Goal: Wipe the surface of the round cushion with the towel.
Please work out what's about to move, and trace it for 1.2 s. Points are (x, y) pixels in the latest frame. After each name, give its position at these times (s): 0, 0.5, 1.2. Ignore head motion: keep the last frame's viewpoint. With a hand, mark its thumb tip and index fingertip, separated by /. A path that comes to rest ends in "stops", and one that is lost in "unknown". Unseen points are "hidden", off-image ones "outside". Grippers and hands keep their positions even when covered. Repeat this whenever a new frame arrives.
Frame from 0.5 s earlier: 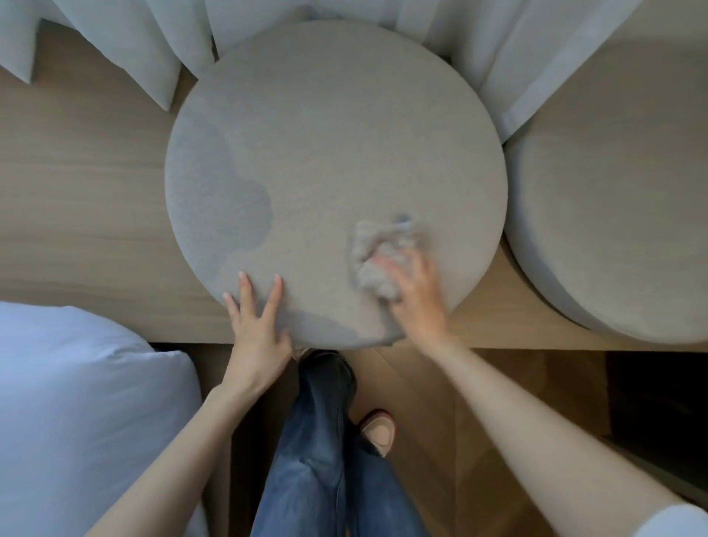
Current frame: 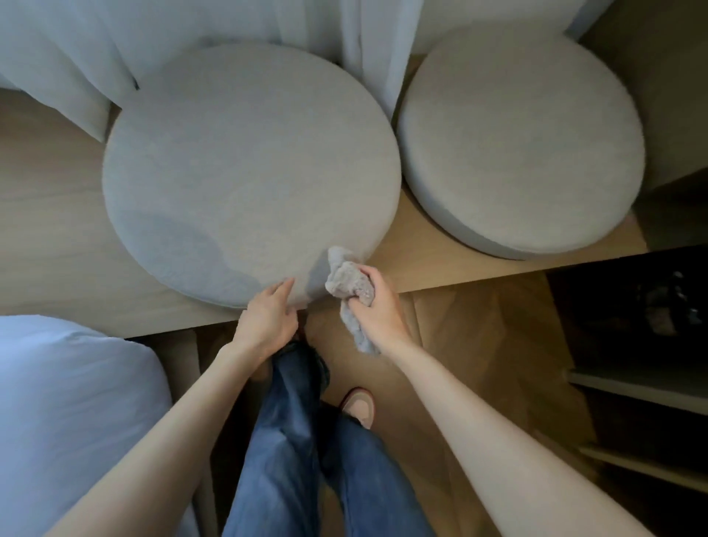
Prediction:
small gray towel: (351, 290) outside outside
left hand: (289, 307)/(289, 273) outside outside
right hand: (351, 301)/(349, 268) outside outside

